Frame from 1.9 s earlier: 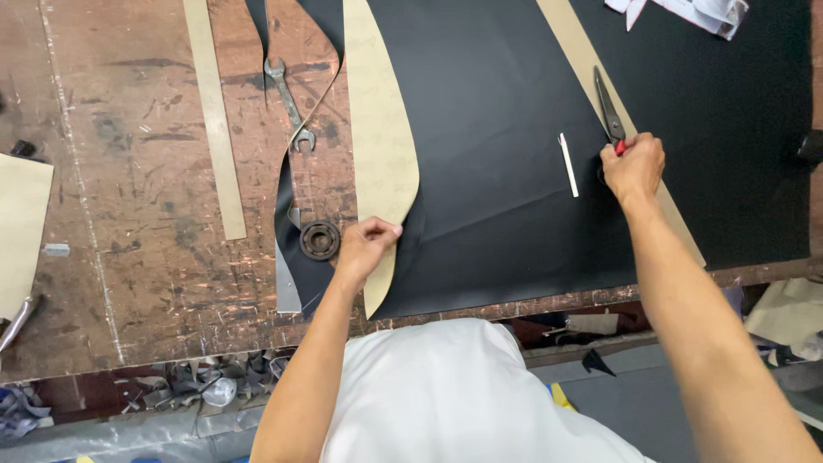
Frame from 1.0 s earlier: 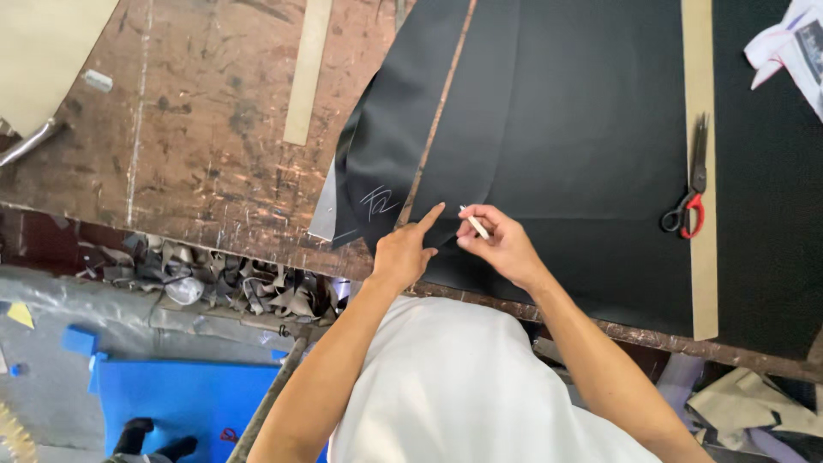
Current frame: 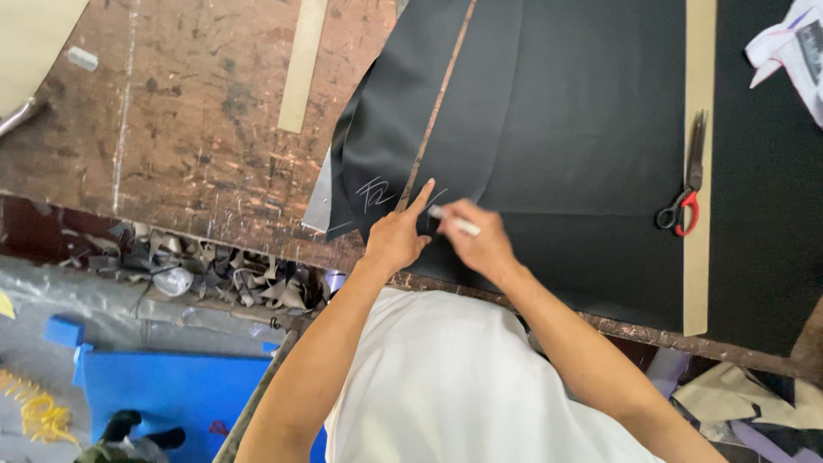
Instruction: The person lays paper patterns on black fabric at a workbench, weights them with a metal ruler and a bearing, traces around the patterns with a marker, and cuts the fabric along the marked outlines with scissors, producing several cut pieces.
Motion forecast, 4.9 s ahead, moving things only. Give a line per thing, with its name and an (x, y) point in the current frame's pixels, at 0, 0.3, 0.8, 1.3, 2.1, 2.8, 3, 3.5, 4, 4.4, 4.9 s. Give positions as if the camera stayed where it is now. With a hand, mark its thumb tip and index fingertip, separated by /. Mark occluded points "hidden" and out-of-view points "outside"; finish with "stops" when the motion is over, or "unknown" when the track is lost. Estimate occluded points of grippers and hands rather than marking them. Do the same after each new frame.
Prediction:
white marker: (457, 221) (461, 223) (543, 186) (649, 214) stops
curved black and beige fabric piece: (392, 109) (392, 109) (392, 109) (392, 109) (392, 109) (392, 109) (392, 109) (392, 109) (435, 73) (585, 186) (584, 202)
curved black and beige fabric piece: (472, 109) (472, 109) (472, 109) (484, 100) (633, 64) (587, 101) (568, 88) (561, 87) (580, 83) stops
left hand: (427, 244)/(429, 179) (426, 244)/(429, 178) (439, 248)/(427, 177) (431, 229)/(434, 218) outside (561, 151)/(585, 100) (546, 138)/(571, 84) (507, 74)/(512, 19) (415, 37)/(407, 7) (513, 198)/(513, 172) (560, 231)/(582, 190)
right hand: (444, 217)/(441, 213) (452, 212)/(452, 215) (535, 187)/(542, 173) (553, 228)/(590, 185) (610, 244)/(546, 208) (523, 246)/(523, 240) (505, 246)/(505, 243) (500, 243)/(500, 256) (519, 244)/(517, 249) (529, 246)/(607, 177) (511, 264)/(520, 229)

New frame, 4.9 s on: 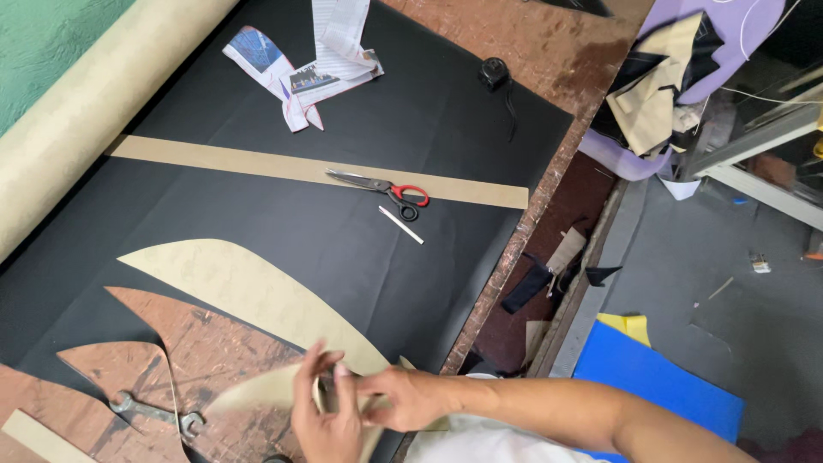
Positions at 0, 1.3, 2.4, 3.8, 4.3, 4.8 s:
curved black and beige fabric piece: (302, 386) (316, 259) (330, 279) (318, 273) stops
curved black and beige fabric piece: (264, 298) (247, 306) (281, 315) (271, 312) stops
left hand: (347, 372)/(317, 347) (356, 323)/(320, 291) (347, 363)/(292, 341) (367, 376)/(311, 348) stops
right hand: (365, 423)/(339, 403) (404, 320)/(403, 299) (375, 341)/(354, 313) (329, 357)/(302, 329) (286, 351)/(255, 323) (288, 350)/(255, 324)

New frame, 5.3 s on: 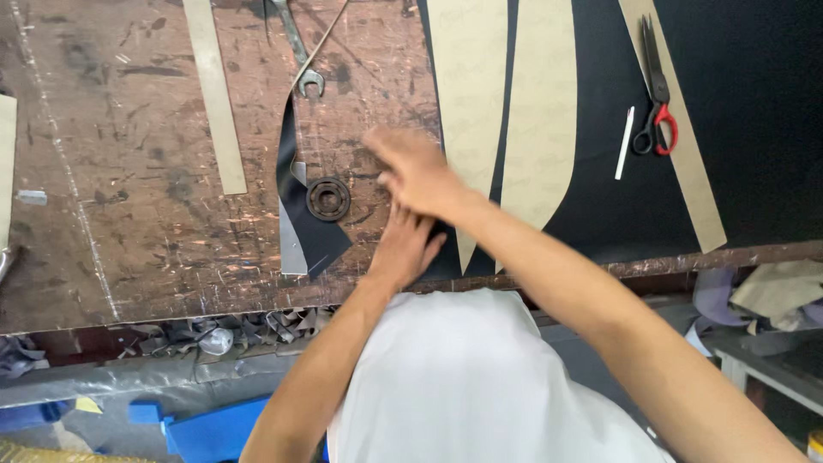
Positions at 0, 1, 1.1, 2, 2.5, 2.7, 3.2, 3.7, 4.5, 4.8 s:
white marker: (625, 143) (625, 143) (625, 143) (625, 127) (613, 134) (589, 138) (587, 156) (568, 161) (549, 194) (561, 238)
round metal bearing: (328, 199) (478, 75) stops
wide beige fabric scrap: (6, 161) (6, 161) (6, 161) (6, 161) (6, 161) (6, 161) outside outside (55, 178) (55, 178)
left hand: (446, 237)/(437, 196) (444, 266)/(461, 243) (446, 266)/(463, 244) (459, 251)/(465, 235) (384, 225)/(388, 211) (273, 215)/(271, 199) outside outside (217, 113)/(201, 91) (269, 6)/outside
right hand: (380, 178)/(359, 133) (485, 101)/(507, 38) (531, 101)/(556, 48) (615, 144)/(630, 121) (614, 142)/(619, 140) (586, 150)/(592, 145) (552, 142)/(561, 139) (550, 154)/(562, 153) (547, 193)/(554, 181) (558, 234)/(564, 225)

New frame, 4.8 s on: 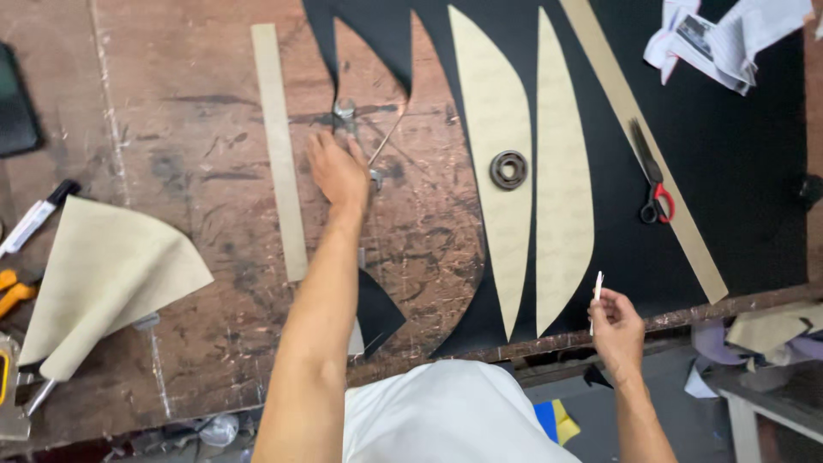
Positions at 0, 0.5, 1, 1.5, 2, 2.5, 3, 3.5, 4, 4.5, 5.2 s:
red and black scissors: (652, 174) (652, 174) (652, 174) (652, 174) (652, 174) (652, 174) (652, 174) (656, 186) (643, 253) (519, 419) (514, 400)
white marker: (595, 302) (612, 314) (721, 267) (530, 172) (503, 84) (653, 56) (673, 101) hidden hidden hidden hidden
round metal bearing: (508, 170) (508, 170) (508, 170) (506, 169) (482, 85) (477, 94) (477, 94) hidden hidden hidden hidden
metal wrench: (350, 132) (357, 145) (298, 141) (501, 224) (496, 216) (499, 214) (498, 228) stops
left hand: (349, 127)/(323, 116) (363, 126)/(344, 119) (299, 102)/(284, 96) (523, 226)/(504, 208) (506, 215)/(484, 190) (511, 232)/(497, 208) (503, 249)/(501, 224) (493, 276)/(501, 255) (491, 332)/(515, 320) (490, 339)/(513, 334) (494, 337)/(511, 334)
right hand: (593, 298)/(596, 290) (608, 311)/(610, 302) (713, 271)/(718, 266) (522, 198)/(512, 147) (489, 110)/(490, 56) (633, 60)/(647, 35) (645, 194)/(660, 170) (657, 210)/(670, 189) (636, 276)/(656, 246) outside/(521, 445) (512, 451)/(511, 429)

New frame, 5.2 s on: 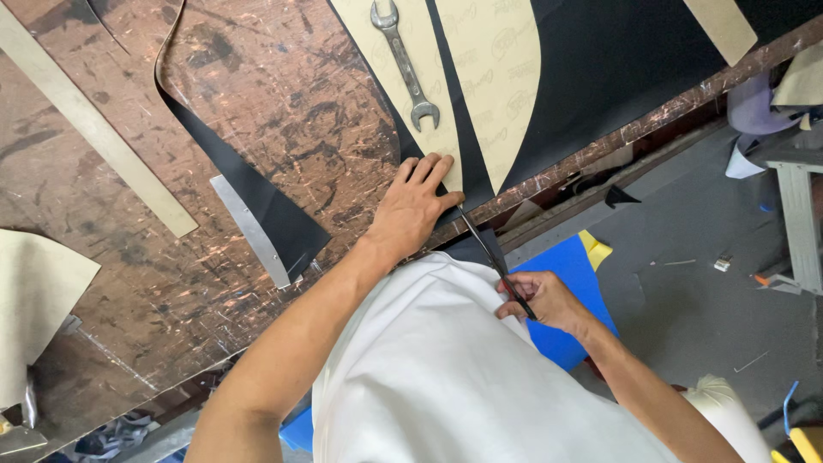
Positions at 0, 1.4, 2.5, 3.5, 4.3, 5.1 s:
red and black scissors: (495, 261) (493, 264) (484, 252) (463, 218) (457, 207) (441, 179)
left hand: (436, 208)/(458, 197) (437, 210)/(460, 197) (444, 229)/(459, 199) (446, 230)/(459, 199) (444, 235)/(463, 191) (440, 240)/(437, 223)
right hand: (497, 314)/(497, 291) (489, 313)/(495, 298) (477, 294)/(483, 277) (461, 268)/(465, 250) (456, 257)/(459, 239) (444, 230)/(446, 216)

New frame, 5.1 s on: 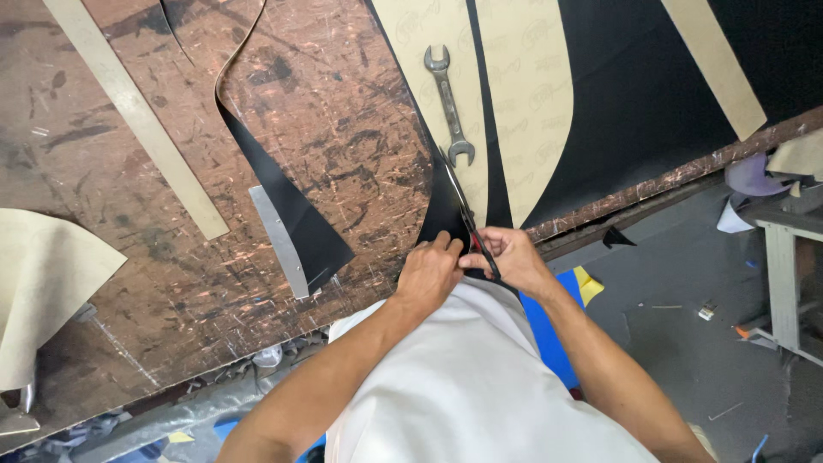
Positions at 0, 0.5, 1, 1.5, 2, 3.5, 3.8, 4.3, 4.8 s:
red and black scissors: (467, 215) (462, 198) (453, 175) (442, 149) (431, 119) (381, 12) outside outside outside
left hand: (455, 270)/(454, 253) (456, 261)/(450, 258) (457, 267)/(459, 255) (458, 268)/(461, 261) (458, 276)/(462, 270) (464, 282)/(466, 284) (465, 284)/(465, 285) (467, 280)/(467, 284) (470, 279)/(470, 281)
right hand: (462, 262)/(464, 248) (459, 247)/(465, 236) (451, 227)/(457, 219) (439, 206)/(446, 197) (425, 174)/(433, 168) (370, 69)/(381, 68) (365, 47)/(377, 47) (348, 8)/(361, 12) outside

